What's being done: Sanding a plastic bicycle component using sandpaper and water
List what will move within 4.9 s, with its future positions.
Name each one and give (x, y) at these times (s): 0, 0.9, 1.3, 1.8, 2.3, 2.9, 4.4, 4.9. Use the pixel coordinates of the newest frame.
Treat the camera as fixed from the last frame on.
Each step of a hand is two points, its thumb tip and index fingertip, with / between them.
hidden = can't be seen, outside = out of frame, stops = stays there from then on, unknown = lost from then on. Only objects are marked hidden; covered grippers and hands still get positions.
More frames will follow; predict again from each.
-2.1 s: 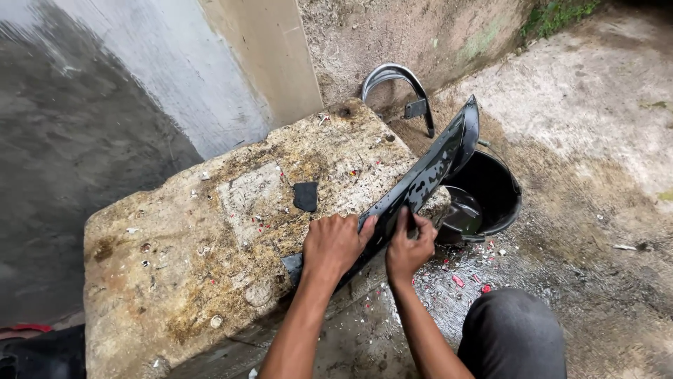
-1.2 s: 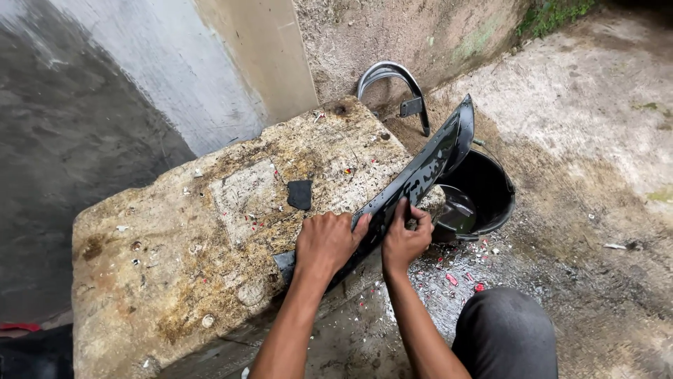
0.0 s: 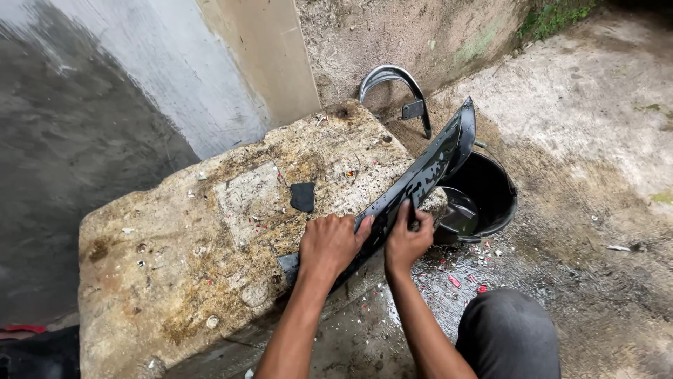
small dark piece of sandpaper: (412, 217) (416, 214) (413, 215) (405, 228) (390, 247) (413, 214) (401, 237) (398, 241)
right hand: (404, 202)/(405, 212) (408, 198)/(410, 206) (404, 202)/(408, 209) (394, 216)/(397, 223) (381, 237)/(382, 246) (402, 202)/(408, 210) (388, 226)/(396, 229) (384, 228)/(390, 231)

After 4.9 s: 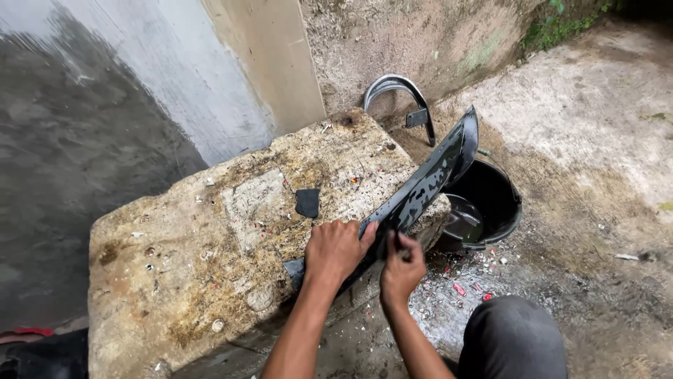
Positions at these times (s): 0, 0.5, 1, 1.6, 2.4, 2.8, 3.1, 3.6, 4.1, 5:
small dark piece of sandpaper: (400, 245) (410, 224) (418, 207) (396, 237) (411, 223) (416, 211) (417, 214) (418, 220) (407, 239) (396, 245)
right hand: (386, 233)/(392, 236) (398, 212)/(403, 214) (408, 193)/(414, 197) (383, 233)/(389, 228) (397, 220)/(401, 212) (415, 202)/(409, 202) (407, 212)/(408, 205) (409, 220)/(413, 212) (398, 243)/(399, 233) (386, 250)/(390, 240)

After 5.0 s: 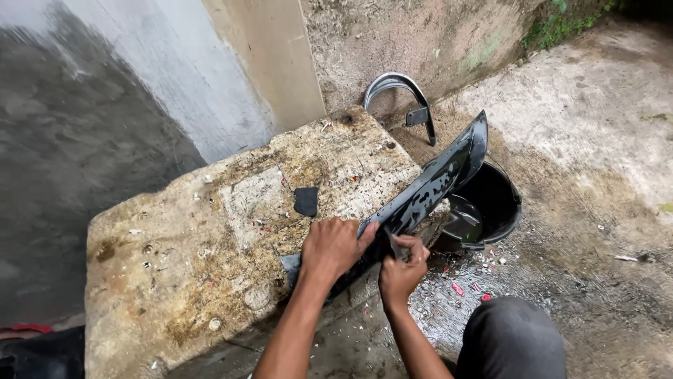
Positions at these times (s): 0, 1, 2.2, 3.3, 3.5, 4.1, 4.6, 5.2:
small dark piece of sandpaper: (397, 247) (418, 219) (445, 218) (435, 218) (429, 227) hidden hidden hidden
left hand: (372, 228)/(349, 240) (373, 231)/(348, 243) (363, 224)/(337, 237) (355, 233)/(337, 231) (357, 233)/(341, 233) (360, 231)/(332, 235) stops
right hand: (387, 252)/(391, 243) (408, 220)/(412, 212) (441, 218)/(446, 219) (424, 215)/(425, 216) (414, 219)/(420, 221) (373, 258)/(391, 231) (384, 240)/(399, 214) (375, 253)/(389, 227)

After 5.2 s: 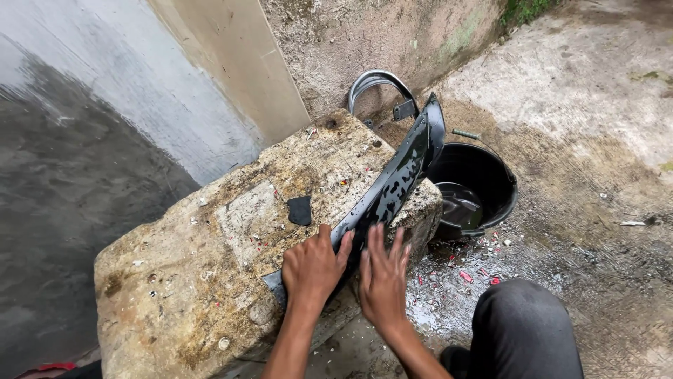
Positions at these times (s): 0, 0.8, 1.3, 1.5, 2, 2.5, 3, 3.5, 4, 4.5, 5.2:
right hand: (365, 254)/(375, 226) (363, 260)/(373, 231) (368, 236)/(377, 211) (362, 262)/(371, 233) (361, 265)/(369, 236) (369, 240)/(378, 215) (372, 228)/(382, 202) (367, 241)/(377, 214) (361, 257)/(368, 229) (363, 250)/(370, 223) (361, 260)/(369, 231)

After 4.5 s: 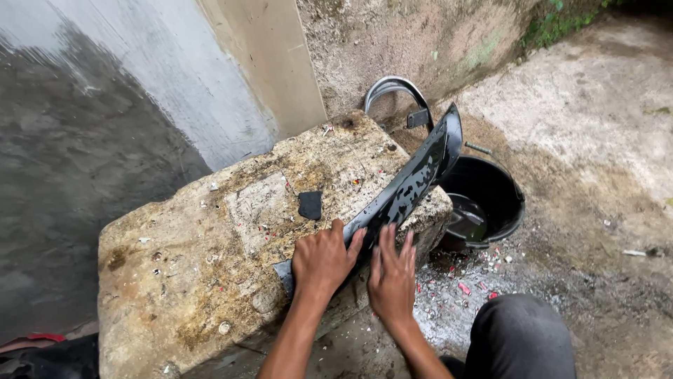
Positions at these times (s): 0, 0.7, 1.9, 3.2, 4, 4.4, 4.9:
right hand: (374, 251)/(383, 225) (370, 260)/(382, 234) (375, 249)/(387, 223) (369, 266)/(380, 237) (373, 258)/(381, 234) stops

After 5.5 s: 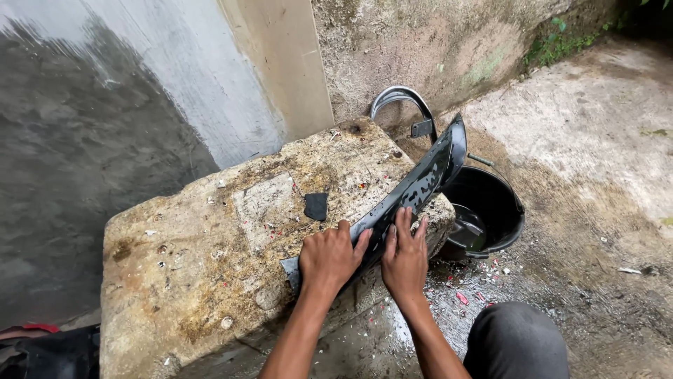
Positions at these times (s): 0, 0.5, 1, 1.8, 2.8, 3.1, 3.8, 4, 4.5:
right hand: (391, 231)/(402, 209) (381, 247)/(393, 223) (377, 260)/(387, 235) (376, 262)/(384, 237) (391, 234)/(399, 214) (384, 249)/(393, 226) (373, 264)/(384, 240) (390, 235)/(397, 214) (382, 250)/(394, 228)

